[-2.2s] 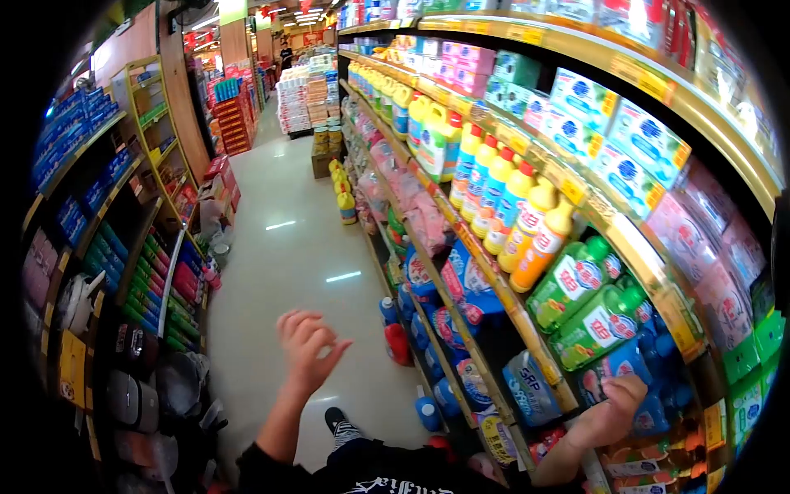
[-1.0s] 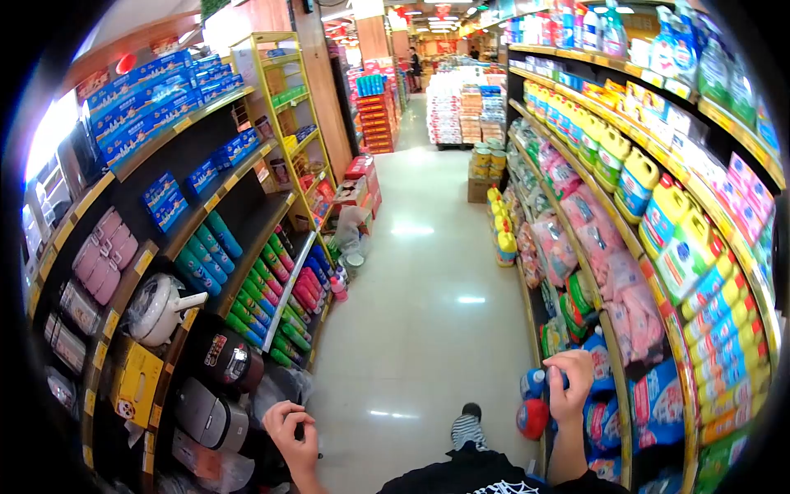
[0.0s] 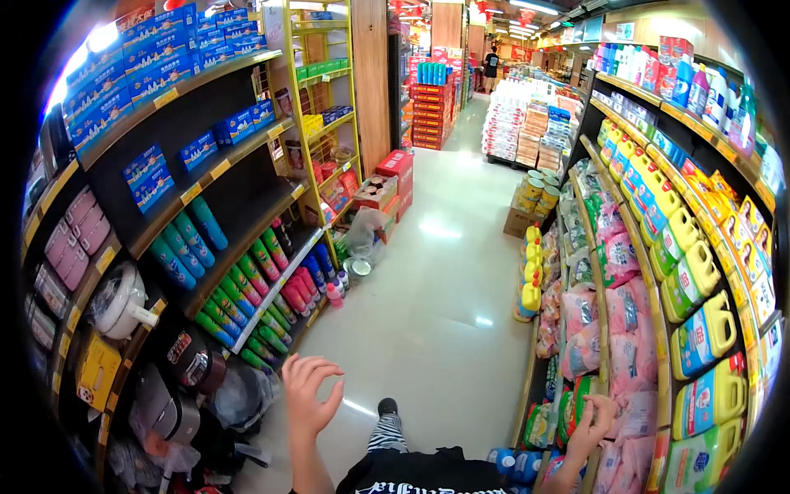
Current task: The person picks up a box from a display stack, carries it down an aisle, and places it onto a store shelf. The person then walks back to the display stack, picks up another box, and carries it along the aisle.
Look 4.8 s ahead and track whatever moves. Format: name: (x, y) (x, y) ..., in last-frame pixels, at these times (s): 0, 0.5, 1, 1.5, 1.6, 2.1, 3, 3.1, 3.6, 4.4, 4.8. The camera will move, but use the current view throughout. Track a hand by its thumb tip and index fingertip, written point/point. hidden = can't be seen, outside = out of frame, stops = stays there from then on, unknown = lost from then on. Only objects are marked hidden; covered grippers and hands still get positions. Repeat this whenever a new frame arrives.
left hand: (339, 384)/(336, 377) (309, 280)/(300, 274) (324, 235)/(321, 230) (396, 188)/(395, 182) (406, 183)/(405, 177) (424, 150)/(424, 147) (416, 129)/(415, 125) (428, 123)/(426, 119) (468, 116)/(467, 113) (462, 101)/(462, 97) (460, 102)/(459, 98)
right hand: (589, 403)/(587, 402) (528, 311)/(526, 308) (498, 237)/(498, 234) (535, 191)/(534, 188) (541, 195)/(540, 193) (537, 177)/(536, 176) (501, 132)/(501, 131) (507, 127)/(507, 126) (533, 131)/(533, 130) (513, 113)/(515, 112) (510, 109)/(511, 108)

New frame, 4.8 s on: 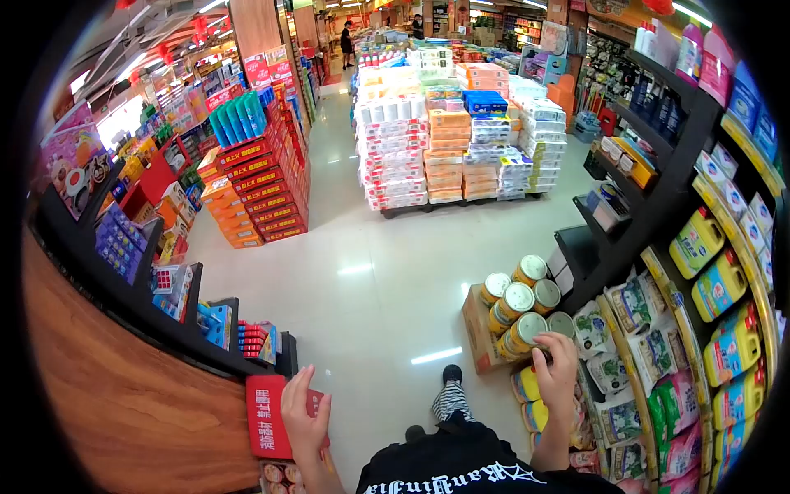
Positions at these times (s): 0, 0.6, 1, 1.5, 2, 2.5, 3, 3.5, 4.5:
left hand: (326, 398)/(310, 372) (396, 267)/(388, 264) (409, 220)/(409, 214) (378, 153)/(378, 148) (375, 144)/(374, 139) (406, 111)/(406, 109) (427, 105)/(426, 101) (415, 86)/(416, 82) (447, 99)/(443, 105)
right hand: (537, 353)/(539, 342) (549, 226)/(548, 218) (539, 210)/(540, 205) (490, 152)/(492, 148) (465, 138)/(466, 135) (481, 108)/(481, 104) (485, 109)/(486, 106) (463, 92)/(465, 89) (457, 106)/(462, 104)

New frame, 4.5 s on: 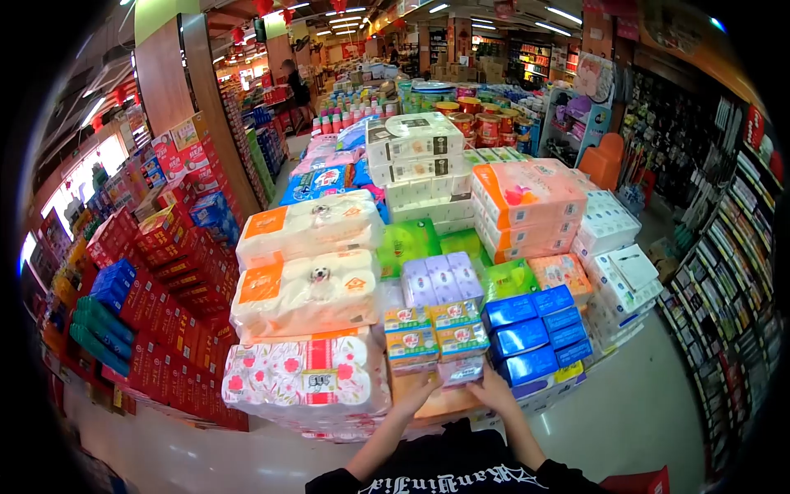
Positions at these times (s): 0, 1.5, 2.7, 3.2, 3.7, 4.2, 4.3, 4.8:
small pink soap box: (460, 369) (459, 385) (467, 387) (457, 390) (450, 434) outside outside hidden
left hand: (442, 381)/(433, 371) (435, 404)/(444, 381) (435, 404)/(444, 389) (428, 407)/(438, 388) (431, 436)/(449, 418) outside outside unknown
right hand: (468, 384)/(483, 360) (460, 394)/(483, 389) (476, 395)/(481, 392) (465, 392)/(473, 389) (457, 450)/(463, 452) outside outside unknown

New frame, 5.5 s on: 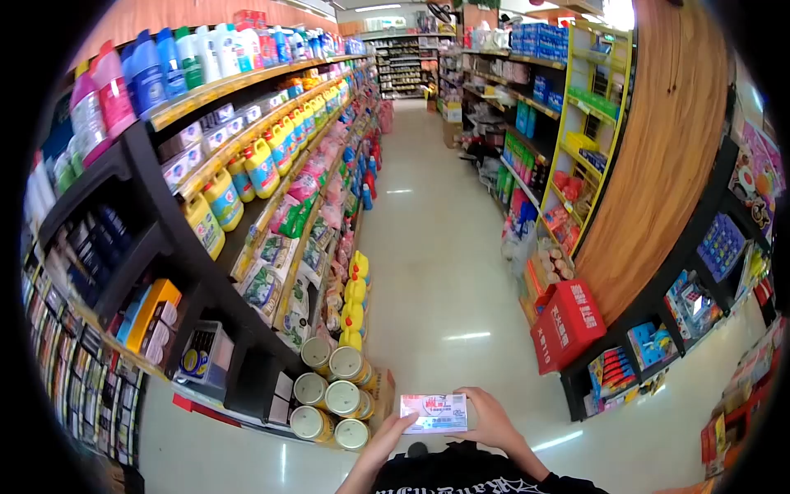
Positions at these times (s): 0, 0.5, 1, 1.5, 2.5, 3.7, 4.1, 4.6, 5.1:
small pink soap box: (433, 414) (473, 312) (523, 248) (482, 202) (464, 151) (441, 122) (436, 120) (441, 109) (432, 107)
left hand: (417, 416)/(415, 401) (467, 342)/(448, 313) (518, 266)/(508, 247) (472, 223)/(471, 203) (461, 166)/(459, 156) (440, 133)/(439, 124) (435, 131)/(433, 122) (439, 121)/(437, 112) (431, 116)/(429, 109)
right hand: (447, 433)/(457, 395) (486, 335)/(483, 304) (529, 275)/(525, 254) (488, 223)/(487, 207) (469, 165)/(462, 156) (445, 133)/(441, 126) (440, 129)/(435, 122) (444, 115)/(439, 111) (436, 113)/(433, 109)

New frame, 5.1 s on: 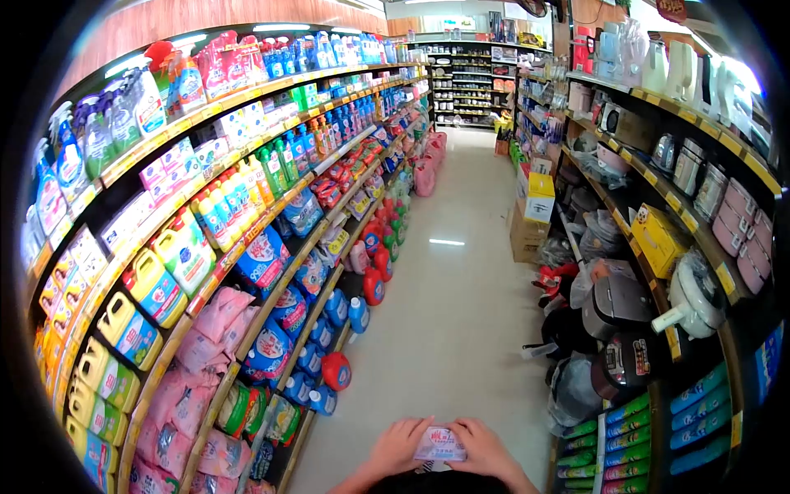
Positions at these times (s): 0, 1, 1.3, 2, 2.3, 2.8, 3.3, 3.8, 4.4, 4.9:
small pink soap box: (439, 445) (364, 249) (382, 208) (372, 180) (330, 127) (295, 95) (279, 97) (282, 98) hidden hidden
left hand: (426, 458)/(432, 418) (358, 269)/(351, 263) (375, 226)/(364, 226) (368, 199)/(360, 197) (325, 147)/(313, 138) (284, 109)/(276, 100) (269, 110)/(264, 99) (283, 145)/(277, 139) (355, 261)/(350, 262) (441, 301)/(447, 306)
right hand: (448, 463)/(447, 426) (375, 271)/(387, 245) (396, 222)/(396, 215) (384, 192)/(386, 187) (343, 155)/(344, 145) (297, 111)/(298, 100) (278, 109)/(278, 100) (300, 124)/(293, 126) (294, 192)/(290, 192) (307, 283)/(305, 286)

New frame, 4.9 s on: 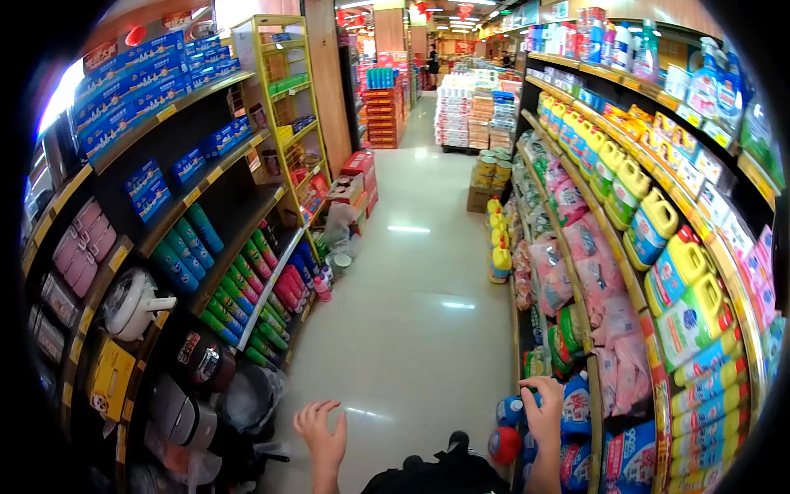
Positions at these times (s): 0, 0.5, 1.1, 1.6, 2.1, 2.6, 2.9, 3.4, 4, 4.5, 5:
left hand: (344, 418)/(337, 407) (410, 304)/(403, 293) (431, 240)/(428, 238) (380, 178)/(383, 187) (395, 154)/(391, 150) (421, 140)/(417, 140) (427, 130)/(425, 130) (407, 115)/(409, 113) (405, 116)/(405, 115) (429, 104)/(429, 103) (436, 101)/(435, 100)
right hand: (524, 392)/(524, 386) (545, 269)/(546, 263) (528, 228)/(529, 224) (477, 177)/(478, 173) (464, 153)/(465, 151) (475, 137)/(474, 135) (478, 137)/(478, 137) (458, 117)/(458, 116) (448, 115)/(448, 115) (462, 106)/(462, 106) (461, 105)/(461, 105)

